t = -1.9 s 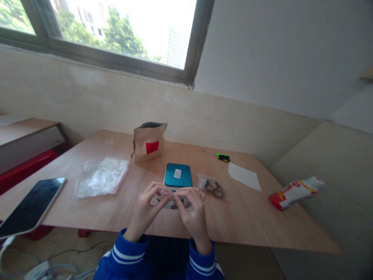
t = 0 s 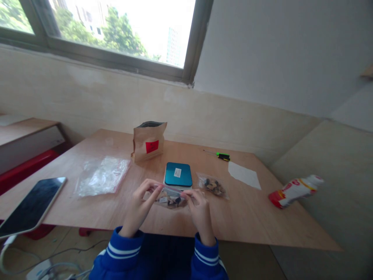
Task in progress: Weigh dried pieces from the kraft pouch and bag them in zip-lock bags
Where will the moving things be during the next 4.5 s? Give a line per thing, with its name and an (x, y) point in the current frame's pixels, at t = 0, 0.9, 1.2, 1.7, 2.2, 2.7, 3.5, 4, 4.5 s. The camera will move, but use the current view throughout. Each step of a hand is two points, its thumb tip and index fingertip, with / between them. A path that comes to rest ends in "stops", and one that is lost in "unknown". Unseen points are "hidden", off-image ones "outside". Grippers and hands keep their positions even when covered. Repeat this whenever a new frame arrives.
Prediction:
clear zip-lock bag of dried pieces: (171, 198) (173, 199) (172, 202) (171, 204) (172, 208) (179, 203) (165, 207) (163, 206) (162, 205)
left hand: (161, 187)/(162, 189) (166, 190)/(166, 192) (171, 193)/(173, 194) (169, 195)/(174, 196) (162, 194)/(168, 196) (165, 195)/(171, 193) (158, 189)/(158, 194) (153, 185)/(153, 191) (147, 185)/(149, 188)
right hand: (183, 193)/(181, 197) (182, 195)/(181, 189) (175, 195)/(175, 197) (176, 196)/(175, 199) (181, 197)/(178, 204) (193, 193)/(188, 195) (172, 199)/(169, 200) (176, 197)/(171, 201) (175, 198)/(172, 204)

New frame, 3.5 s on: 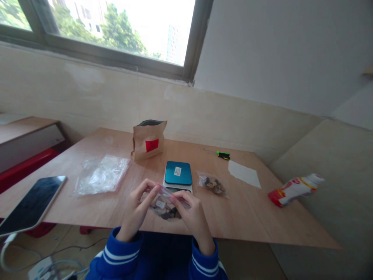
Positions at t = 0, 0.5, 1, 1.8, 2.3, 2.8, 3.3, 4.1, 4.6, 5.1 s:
clear zip-lock bag of dried pieces: (164, 205) (162, 204) (161, 204) (161, 192) (210, 180) (203, 172) stops
kraft pouch with red label: (149, 141) (149, 141) (149, 141) (149, 141) (149, 141) (149, 141) (148, 140) (155, 151) stops
left hand: (158, 187)/(158, 192) (153, 184)/(153, 189) (146, 183)/(148, 186) (133, 178)/(144, 177) (131, 176)/(139, 174) (122, 177)/(128, 174) (144, 144)/(130, 131) (140, 156)/(143, 148) (144, 155)/(150, 146) (143, 155)/(150, 147)
right hand: (172, 197)/(169, 199) (176, 195)/(171, 200) (174, 196)/(172, 202) (178, 197)/(176, 192) (222, 176)/(229, 179) (208, 182)/(214, 171) (198, 181)/(201, 165) (167, 155)/(160, 157) (156, 156)/(157, 152) (161, 155)/(157, 157)

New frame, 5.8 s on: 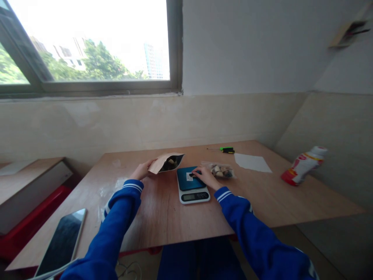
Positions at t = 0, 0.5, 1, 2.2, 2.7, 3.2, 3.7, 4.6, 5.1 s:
right hand: (193, 172)/(192, 173) (172, 165)/(163, 166) (170, 163)/(163, 165) (175, 160)/(164, 164) (164, 167)/(161, 163) (172, 167)/(165, 169) (199, 175)/(196, 171) (196, 169)/(196, 167) unknown

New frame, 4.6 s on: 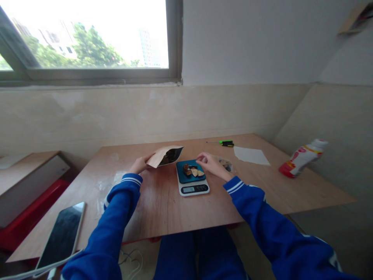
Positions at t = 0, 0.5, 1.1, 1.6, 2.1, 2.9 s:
dark brown dried slice: hidden hidden (170, 160) (171, 160) (182, 151) (189, 158)

